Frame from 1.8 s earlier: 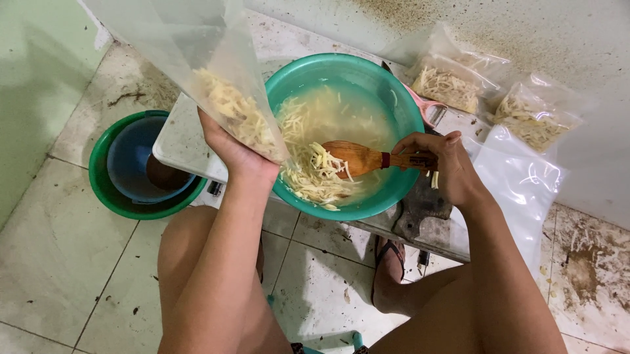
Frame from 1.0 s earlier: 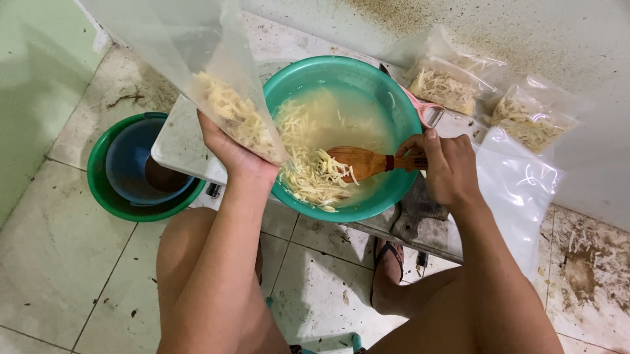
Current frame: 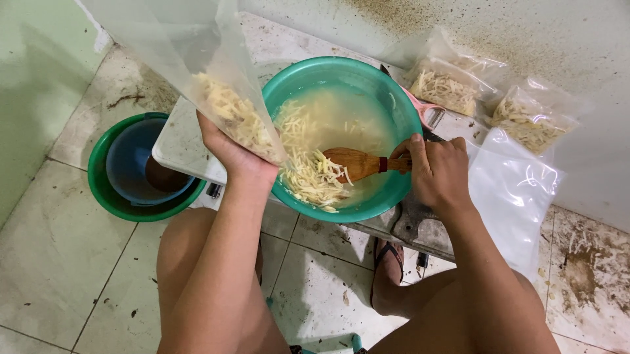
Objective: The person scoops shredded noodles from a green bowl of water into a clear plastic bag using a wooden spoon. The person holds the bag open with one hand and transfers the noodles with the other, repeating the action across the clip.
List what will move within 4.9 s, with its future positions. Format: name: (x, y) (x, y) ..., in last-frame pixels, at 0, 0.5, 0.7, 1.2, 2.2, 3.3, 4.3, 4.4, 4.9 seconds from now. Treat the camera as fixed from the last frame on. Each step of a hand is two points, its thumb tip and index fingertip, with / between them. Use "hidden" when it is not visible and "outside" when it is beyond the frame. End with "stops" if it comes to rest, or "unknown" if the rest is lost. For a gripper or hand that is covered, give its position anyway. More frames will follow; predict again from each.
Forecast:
wooden spoon: (372, 163) (372, 165) (372, 164) (370, 167) (385, 161) (399, 157) (399, 153) (401, 148) (410, 130)
spoonful of shredded noodles: (328, 169) (329, 170) (329, 169) (326, 172) (339, 166) (356, 162) (351, 152) (356, 146) (365, 121)
left hand: (204, 145)/(219, 129) (191, 112)/(215, 94) (190, 109)/(214, 91) (191, 101)/(215, 83) (189, 100)/(213, 82) (197, 97)/(217, 80) (194, 98)/(215, 81) stops
right hand: (416, 130)/(394, 155) (414, 129)/(401, 163) (414, 129)/(400, 164) (410, 133)/(394, 163) (401, 156)/(408, 157) (416, 151)/(425, 152) (413, 145)/(421, 145) (415, 142)/(422, 143) (429, 130)/(434, 131)

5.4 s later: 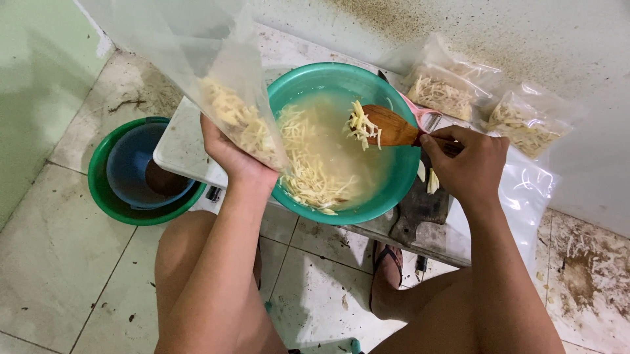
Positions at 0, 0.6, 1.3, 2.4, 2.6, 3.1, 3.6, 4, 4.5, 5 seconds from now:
wooden spoon: (408, 134) (403, 135) (403, 134) (415, 124) (425, 121) (555, 52) (451, 122) (428, 145) (438, 143) (460, 145)
open clear plastic bag of noodles: (211, 74) (239, 79) (236, 79) (277, 80) (304, 80) (334, 87) (338, 104) (356, 110) (363, 109) (366, 106)
spoonful of shredded noodles: (361, 125) (356, 129) (357, 126) (365, 106) (379, 102) (462, 11) (365, 114) (342, 147) hidden hidden
left hand: (202, 96)/(220, 80) (217, 94)/(232, 78) (217, 96)/(231, 82) (225, 84)/(250, 76) (243, 83)/(264, 80) (239, 84)/(237, 88) (259, 105)/(251, 99) (271, 112)/(262, 106) (293, 110)/(282, 91) (289, 109)/(278, 91)
right hand: (426, 133)/(432, 135) (430, 142)/(425, 131) (432, 140)/(427, 130) (442, 135)/(442, 125) (456, 140)/(454, 129) (621, 84)/(615, 74) (518, 124)/(519, 112) (477, 134)/(509, 124) (488, 136)/(519, 135) (528, 145)/(559, 136)

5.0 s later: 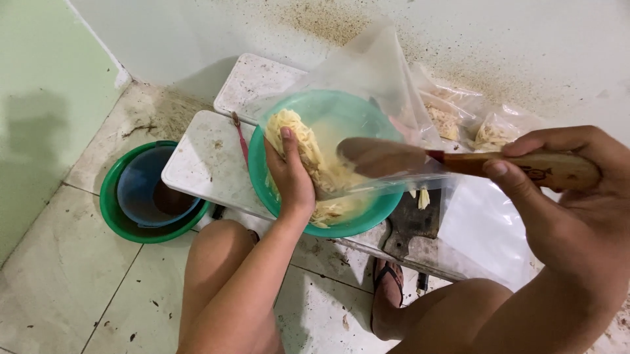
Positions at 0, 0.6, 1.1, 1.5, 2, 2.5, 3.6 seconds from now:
wooden spoon: (431, 160) (445, 157) (436, 152) (429, 153) (418, 170) (408, 166) (445, 158)
open clear plastic bag of noodles: (351, 128) (353, 129) (355, 130) (353, 130) (357, 133) (358, 136) (326, 113)
left hand: (283, 131)/(275, 116) (285, 133)/(275, 116) (289, 134)/(273, 115) (286, 135)/(270, 120) (305, 135)/(286, 118) (307, 137)/(285, 117) (275, 119)/(255, 95)
right hand: (487, 159)/(512, 150) (506, 160)/(532, 150) (486, 158)/(515, 150) (485, 156)/(518, 142) (465, 171)/(493, 152) (451, 149)/(472, 143) (487, 155)/(494, 159)

